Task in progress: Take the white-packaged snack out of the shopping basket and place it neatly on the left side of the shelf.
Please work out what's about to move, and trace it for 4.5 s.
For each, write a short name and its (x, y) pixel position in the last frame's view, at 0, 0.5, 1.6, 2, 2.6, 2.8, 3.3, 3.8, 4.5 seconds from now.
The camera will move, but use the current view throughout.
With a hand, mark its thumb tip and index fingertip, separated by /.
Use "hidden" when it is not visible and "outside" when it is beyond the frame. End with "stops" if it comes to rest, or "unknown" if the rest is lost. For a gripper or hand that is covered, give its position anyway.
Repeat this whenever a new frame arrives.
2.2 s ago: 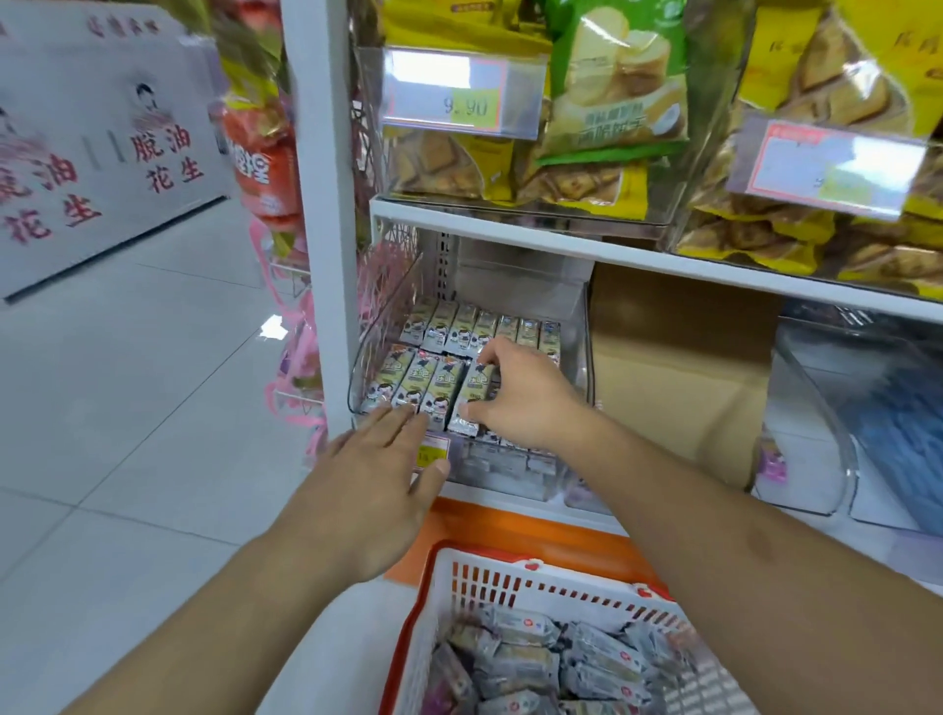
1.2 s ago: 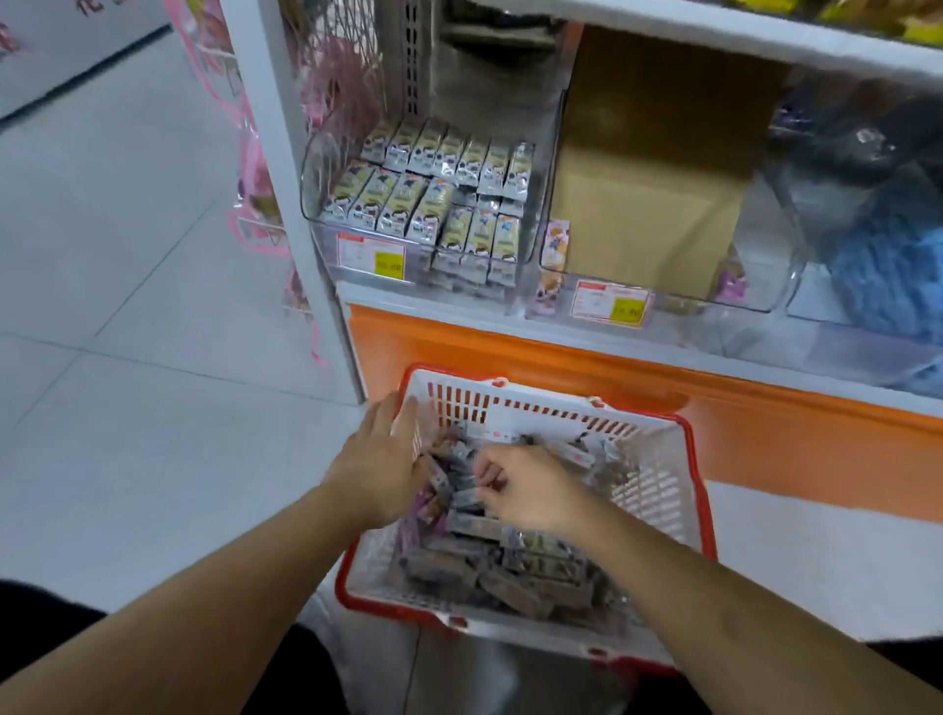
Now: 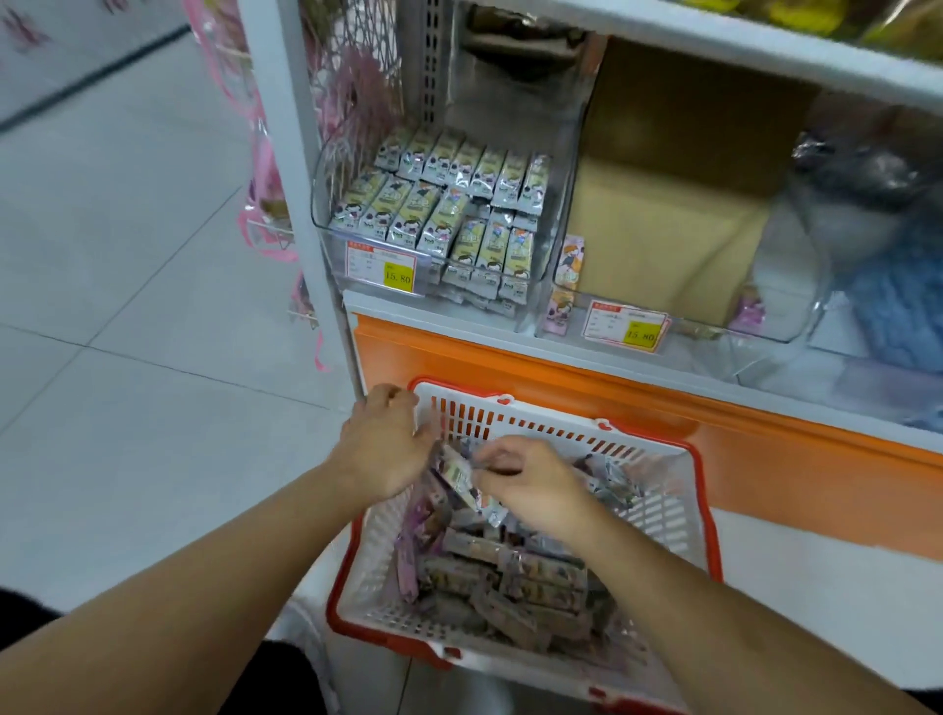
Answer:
white snack packet: (464, 481) (523, 335) (493, 208) (473, 236) stops
white snack packet: hidden hidden hidden hidden (496, 510) (496, 510) (480, 511) (476, 516) (546, 346)
left hand: (433, 418)/(416, 399) (524, 311)/(525, 312) (500, 236)/(504, 140) (475, 252)/(494, 189) (487, 276)/(496, 239) (458, 410)/(454, 371) (421, 472)/(397, 419) (426, 473)/(398, 421) (553, 388)/(558, 352)
right hand: (470, 471)/(471, 464) (571, 299)/(569, 292) (566, 268)/(563, 182) (561, 268)/(567, 178) (577, 288)/(568, 228) (546, 395)/(535, 350) (492, 512)/(486, 491) (486, 525)/(482, 497) (581, 353)/(582, 263)

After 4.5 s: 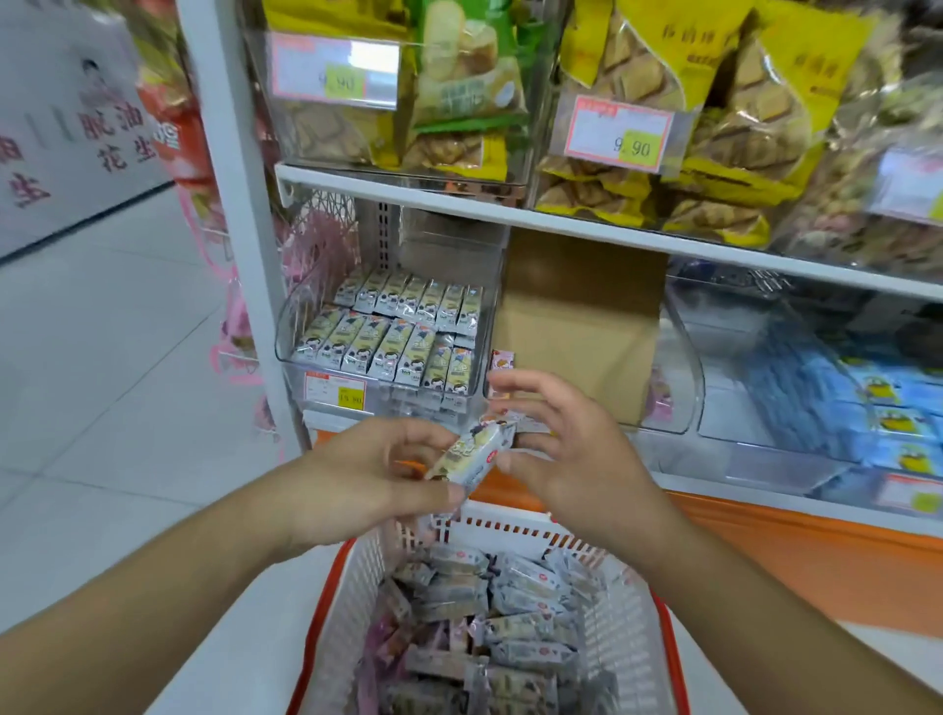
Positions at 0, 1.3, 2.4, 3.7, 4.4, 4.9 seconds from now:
white snack packet: (470, 456) (446, 359) stops
white snack packet: (415, 574) (415, 574) (415, 574) (410, 574) (468, 491) (466, 419)
left hand: (469, 494)/(476, 462) (453, 387)/(460, 318) (441, 359)/(442, 318) (360, 559)/(343, 534) (470, 530)/(482, 412) (472, 489)/(492, 356)
right hand: (496, 461)/(488, 389) (490, 391)/(489, 315) (499, 402)/(490, 343) (417, 582)/(424, 571) (492, 441)/(469, 421) (489, 380)/(470, 362)

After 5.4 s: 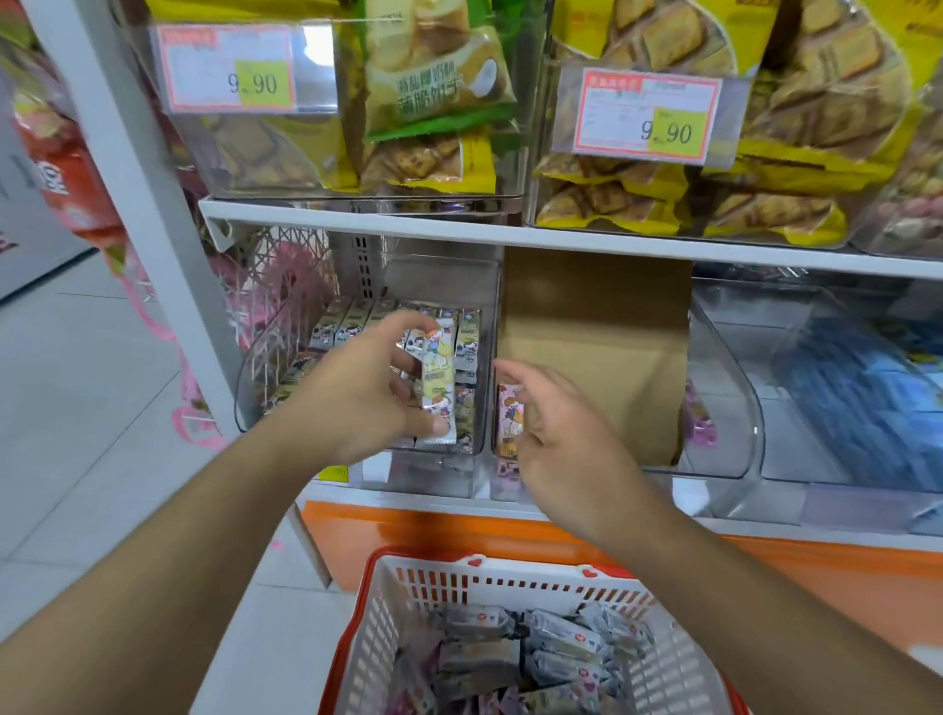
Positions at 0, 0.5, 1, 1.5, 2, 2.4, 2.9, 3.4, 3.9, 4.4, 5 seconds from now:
white snack packet: (438, 380) (462, 404) (463, 412) stops
white snack packet: hidden hidden hidden hidden (464, 644) (464, 623) (453, 656) (467, 628) (428, 537) (375, 494) (321, 312)
left hand: (450, 429)/(446, 330) (471, 427)/(468, 361) (464, 411)/(460, 356) (435, 424)/(441, 373) (385, 660)/(356, 598) (384, 666)/(343, 605) (384, 665)/(344, 609) (459, 605)/(461, 615) (434, 548)/(426, 547) (383, 489)/(383, 497) (237, 402)/(265, 392)
right hand: (541, 432)/(497, 355) (523, 444)/(493, 372) (514, 449)/(496, 369) (540, 474)/(516, 424) (501, 668)/(489, 642) (468, 650)/(477, 607) (467, 674)/(466, 653) (484, 639)/(454, 544) (483, 525)/(443, 440) (355, 556)/(369, 413) (288, 348)/(318, 298)

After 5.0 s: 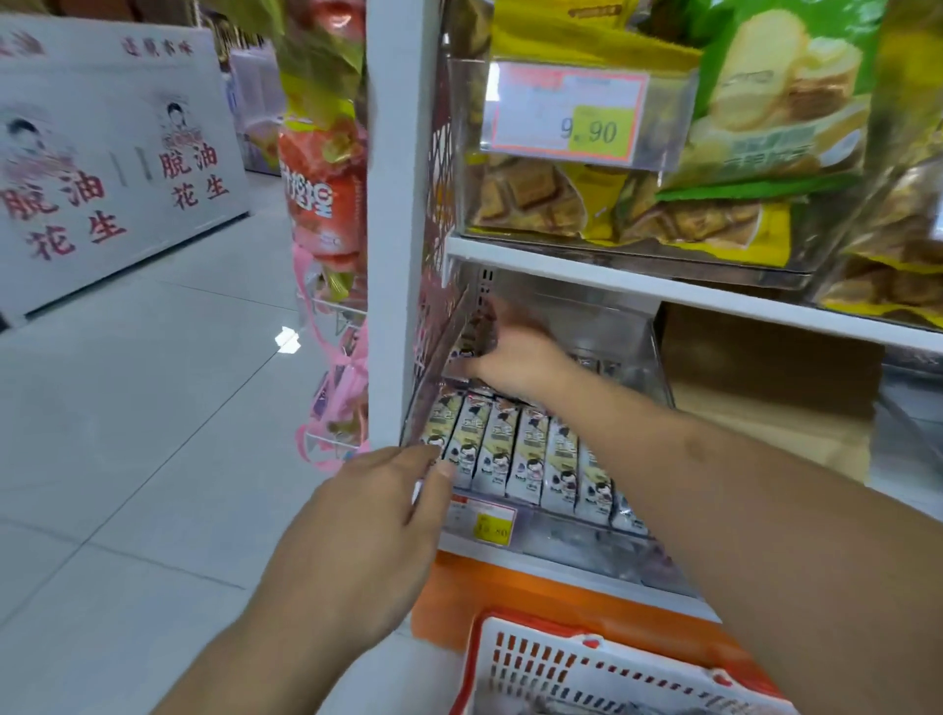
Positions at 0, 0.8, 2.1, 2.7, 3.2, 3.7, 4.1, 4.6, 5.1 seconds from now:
white snack packet: hidden hidden outside (696, 699) (614, 523) (489, 349) stops
left hand: (444, 453)/(446, 437) (503, 534)/(487, 579) (511, 701)/(471, 655) outside/(699, 711) (536, 504)/(534, 482) (452, 458)/(457, 451) (464, 467)/(468, 455) (584, 664)/(580, 694) outside/(463, 672)
right hand: (439, 383)/(466, 332) (575, 467)/(571, 410) outside outside/(753, 600) (610, 582)/(633, 440) (477, 362)/(498, 300) (490, 368)/(508, 299) (651, 681)/(639, 643) outside

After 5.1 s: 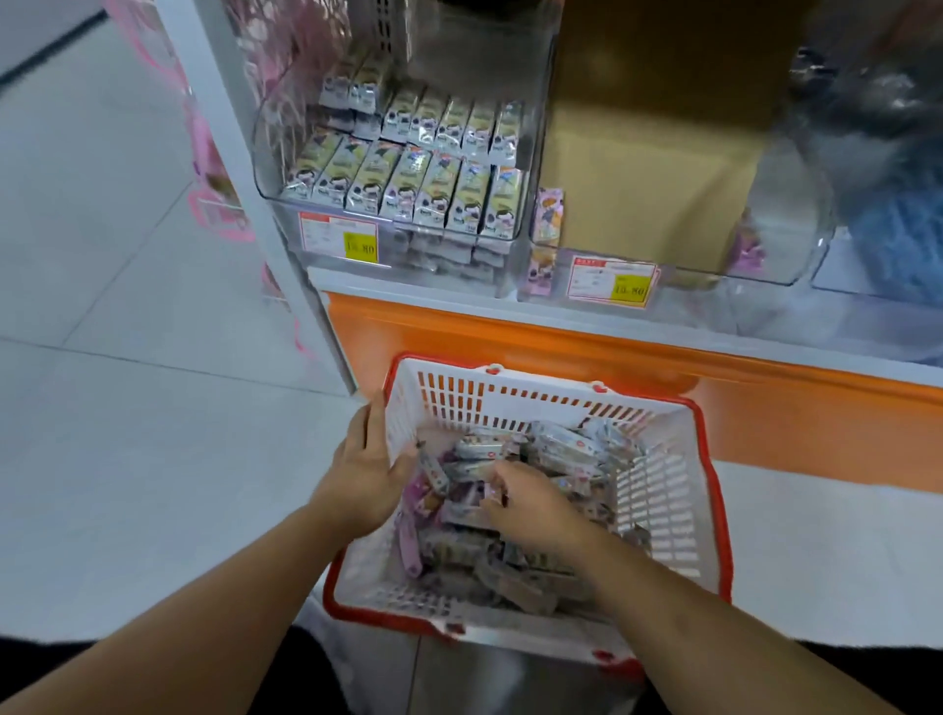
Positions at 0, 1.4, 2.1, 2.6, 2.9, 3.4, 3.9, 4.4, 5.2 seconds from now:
white snack packet: hidden (542, 300) (510, 287) (403, 76) stops
white snack packet: hidden hidden hidden hidden hidden hidden (556, 511) (542, 489) (511, 433)
left hand: (415, 443)/(378, 391) (518, 283)/(539, 302) (508, 279)/(498, 280) (320, 171)/(331, 168) (317, 153)/(328, 149) (334, 162)/(340, 135) (445, 412)/(440, 370) (431, 467)/(395, 408) (505, 387)/(501, 414)
right hand: (482, 496)/(484, 488) (603, 325)/(565, 296) (497, 342)/(515, 170) (379, 92)/(417, 9) (384, 89)/(411, 9) (393, 73)/outside (525, 394)/(515, 368) (554, 503)/(559, 468) (546, 436)/(517, 367)

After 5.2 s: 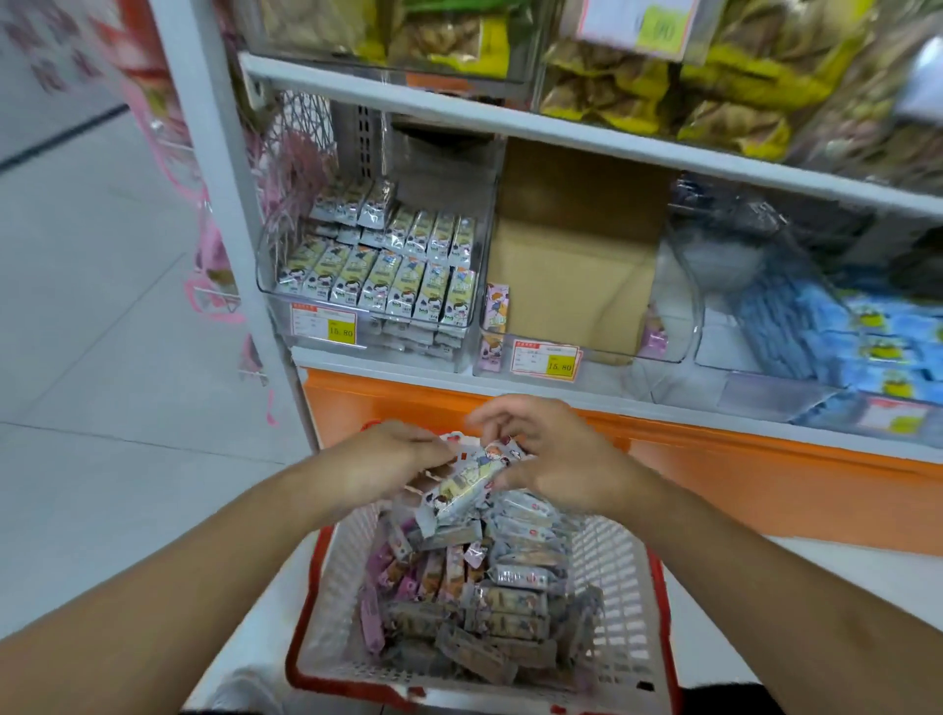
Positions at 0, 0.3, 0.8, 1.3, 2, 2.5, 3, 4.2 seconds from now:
white snack packet: (464, 484) (467, 423) (442, 367) (397, 209) stops
left hand: (460, 446)/(457, 471) (475, 429)/(478, 424) (443, 357)/(445, 365) (307, 288)/(327, 268) (305, 280)/(328, 262) (379, 316)/(393, 312) (399, 514)/(375, 463) (490, 440)/(490, 452)
right hand: (495, 488)/(470, 429) (513, 406)/(482, 329) (431, 411)/(443, 304) (383, 224)/(414, 180) (388, 215)/(397, 159) (425, 277)/(422, 252) (508, 549)/(505, 532) (506, 438)/(480, 351)

